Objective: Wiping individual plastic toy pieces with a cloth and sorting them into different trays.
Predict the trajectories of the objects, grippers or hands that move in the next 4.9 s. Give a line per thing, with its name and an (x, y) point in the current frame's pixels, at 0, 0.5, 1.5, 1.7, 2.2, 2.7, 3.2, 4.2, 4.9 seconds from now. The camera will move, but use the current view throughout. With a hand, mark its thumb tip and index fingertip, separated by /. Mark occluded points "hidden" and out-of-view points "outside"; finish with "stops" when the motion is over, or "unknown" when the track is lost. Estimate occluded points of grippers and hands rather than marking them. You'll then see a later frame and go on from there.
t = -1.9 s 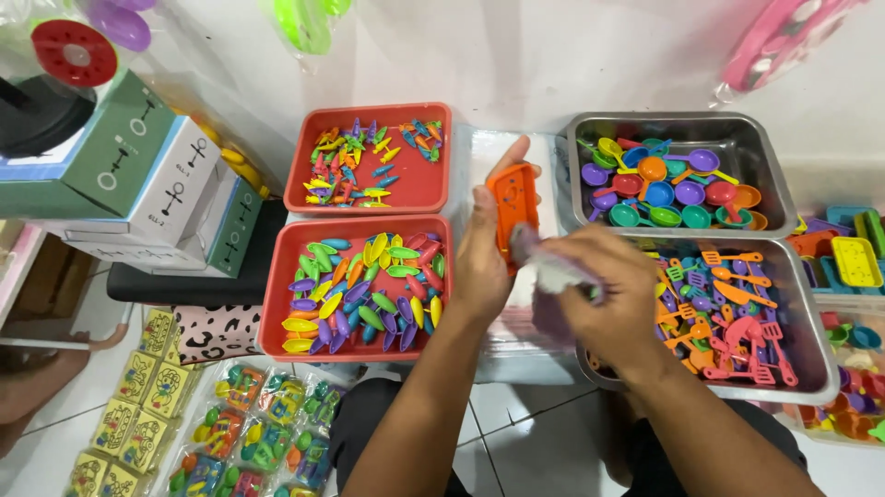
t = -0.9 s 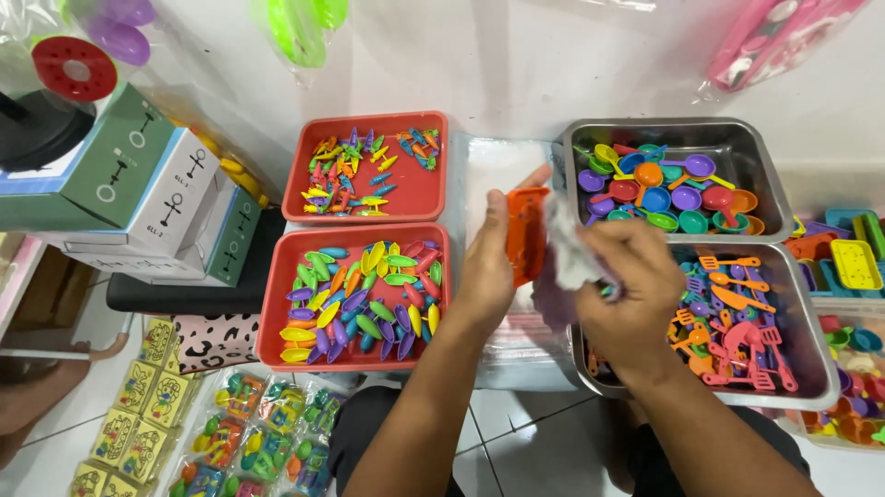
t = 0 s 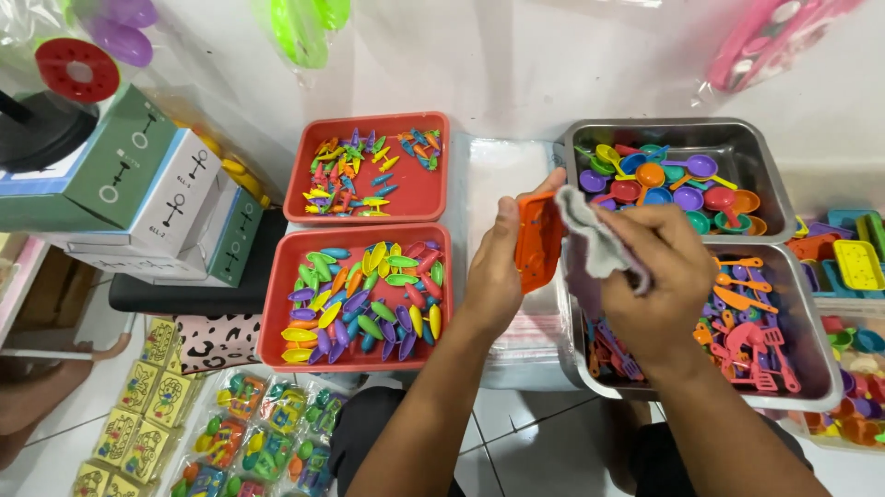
orange toy stove: (538, 240) (534, 239) (532, 229) (506, 219) (540, 286) (525, 234) (466, 223) hidden (531, 247)
purple cloth: (595, 244) (567, 239) (563, 300) (589, 258) (563, 233) (555, 208) (499, 243) (555, 215) (681, 238)
left hand: (503, 202)/(555, 169) (500, 189)/(562, 200) (513, 202)/(530, 149) (483, 193)/(507, 151) (521, 216)/(576, 265) (498, 193)/(555, 168) (407, 192)/(443, 168) (439, 209)/(514, 165) (563, 231)/(551, 194)
right hand: (615, 244)/(591, 210) (594, 242)/(562, 212) (552, 264)/(563, 258) (608, 213)/(602, 221) (560, 261)/(555, 235) (542, 259)/(535, 226) (501, 305)/(487, 278) (533, 261)/(518, 215) (705, 219)/(692, 203)

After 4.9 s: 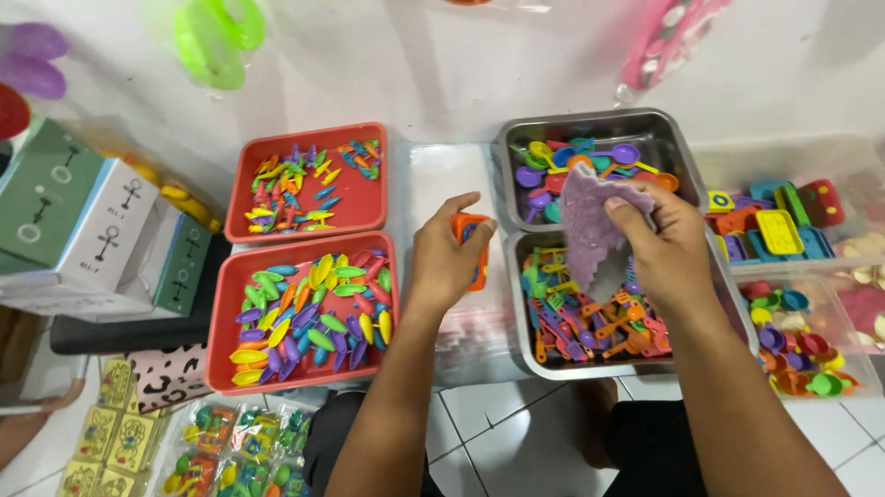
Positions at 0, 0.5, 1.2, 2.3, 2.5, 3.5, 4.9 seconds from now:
orange toy stove: (472, 250) (444, 248) stops
purple cloth: (596, 225) (571, 271) (523, 255) (464, 241) (459, 242) (451, 219) hidden
left hand: (496, 231)/(481, 198) (557, 256)/(562, 233) (539, 245)/(521, 223) (430, 198)/(438, 214) (426, 201)/(437, 213) (429, 203)/(444, 178) unknown
right hand: (613, 205)/(601, 191) (574, 241)/(574, 218) (546, 238)/(536, 211) (571, 241)/(547, 230) (565, 237)/(556, 226) (634, 242)/(636, 248) (762, 308)/(766, 306)

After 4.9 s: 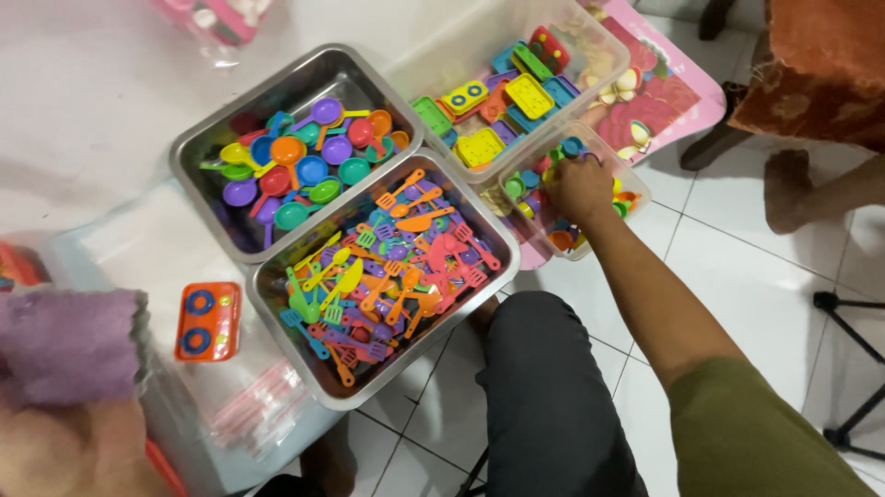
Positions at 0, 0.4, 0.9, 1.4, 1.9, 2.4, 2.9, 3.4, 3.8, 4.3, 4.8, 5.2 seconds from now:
purple cloth: hidden (26, 348) (51, 361) (42, 371) (87, 356) (81, 335) (122, 339) (61, 358) (132, 353) (138, 356) (130, 328) (110, 355)
small yellow toy pot: hidden (586, 150) (64, 344) (84, 330) (150, 294) (94, 361) (107, 314) (116, 338) (104, 374) (139, 307) (81, 361) (60, 408)
right hand: (555, 179)/(558, 175) (576, 165)/(587, 147) (87, 371)/(48, 325) (95, 355)/(65, 312) (168, 318)/(135, 279) (111, 370)/(65, 330) (117, 334)/(88, 297) (114, 342)/(76, 319) (120, 381)/(55, 371) (169, 326)/(130, 292) (107, 371)/(29, 326) (81, 424)/(20, 392)

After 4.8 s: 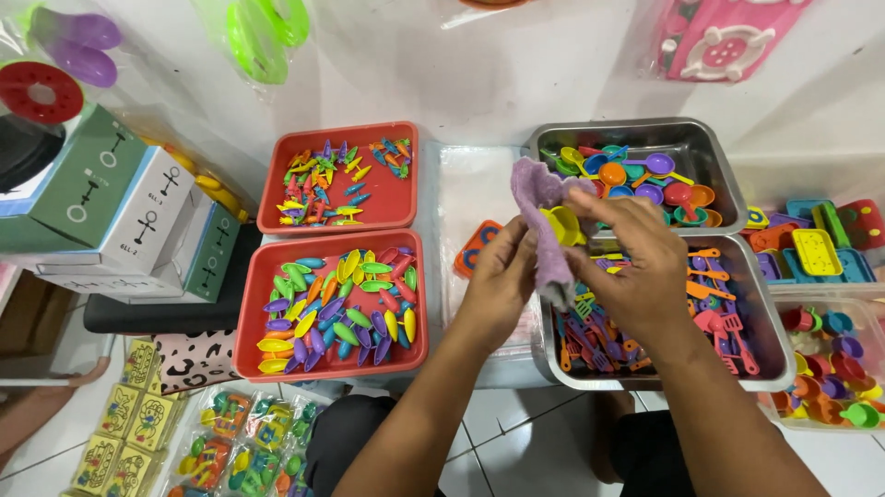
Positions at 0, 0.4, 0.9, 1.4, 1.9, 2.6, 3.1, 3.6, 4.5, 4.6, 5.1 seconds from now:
purple cloth: (543, 225) (513, 232) (523, 244) (540, 240) (546, 226) (520, 221) (531, 227) (531, 221) (552, 242) stops
small yellow toy pot: (561, 226) (535, 245) (546, 252) (566, 253) (561, 212) (539, 217) (553, 215) (554, 215) (579, 205) (587, 207) (591, 216)
left hand: (533, 234)/(550, 215) (525, 241)/(539, 210) (494, 250)/(497, 221) (540, 259)/(533, 213) (536, 228)/(551, 216) (520, 231)/(520, 212) (533, 234)/(527, 216) (531, 233)/(528, 217) (536, 240)/(540, 230) (539, 239)/(544, 228) (539, 250)/(543, 219)
right hand: (558, 242)/(571, 189) (524, 262)/(537, 221) (548, 264)/(543, 217) (550, 270)/(556, 232) (558, 249)/(562, 231) (550, 242)/(553, 219) (560, 238)/(559, 213) (566, 237)/(567, 207) (596, 222)/(596, 188) (598, 221)/(599, 189) (602, 223)/(621, 199)

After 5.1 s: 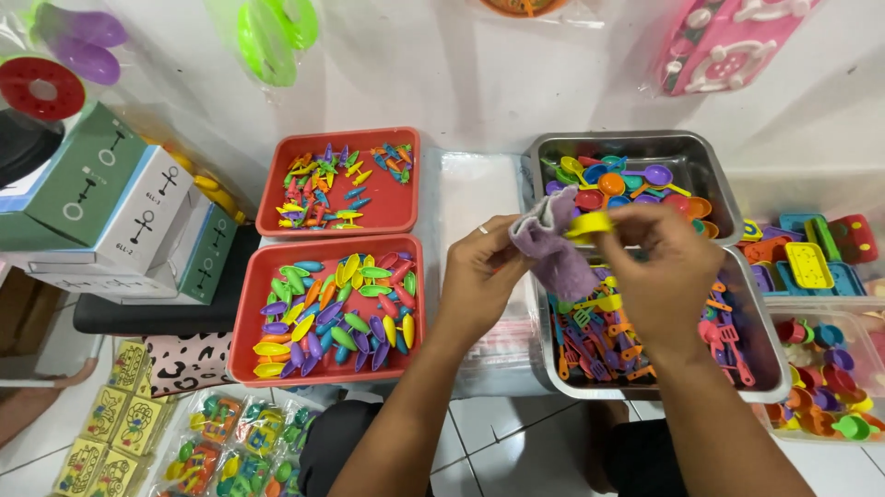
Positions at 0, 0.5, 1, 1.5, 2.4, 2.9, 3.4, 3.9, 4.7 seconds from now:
purple cloth: (555, 247) (540, 251) (548, 260) (538, 218) (551, 231) (504, 204) (506, 219) (436, 198) (448, 209)
small yellow toy pot: (590, 225) (550, 227) (547, 224) (544, 220) (579, 218) (490, 222) (511, 205) (485, 260) (494, 253)
left hand: (540, 257)/(544, 227) (533, 246)/(532, 244) (531, 244)/(538, 235) (534, 229)/(525, 209) (541, 246)/(542, 207) (506, 224)/(504, 210) (482, 229)/(492, 210) (421, 196)/(426, 187) (435, 202)/(441, 201)
right hand: (601, 231)/(621, 209) (557, 252)/(569, 228) (564, 248)/(564, 250) (566, 241)/(572, 240) (639, 201)/(644, 194) (521, 244)/(525, 235) (546, 212)/(546, 186) (510, 255)/(513, 236) (642, 315)/(643, 293)

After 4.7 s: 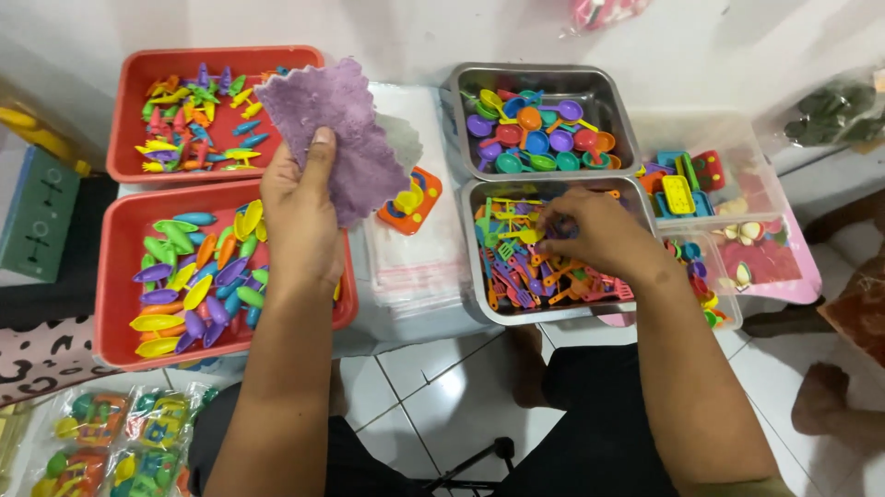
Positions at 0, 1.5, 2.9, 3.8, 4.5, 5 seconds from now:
purple cloth: (339, 138) (428, 191) (461, 206) (447, 191) (451, 198) (432, 192)
orange toy utensil set: hidden (460, 189) (496, 207) (480, 196) (460, 147) (452, 146)
left hand: (321, 128)/(329, 128) (441, 196)/(432, 203) (461, 204)/(466, 207) (435, 177)/(450, 170) (445, 172)/(442, 163) (426, 147)/(426, 174)
right hand: (545, 250)/(545, 230) (473, 181)/(469, 145) (479, 181)/(480, 161) (476, 189)/(470, 158) (481, 162)/(486, 152) (468, 181)/(467, 169)

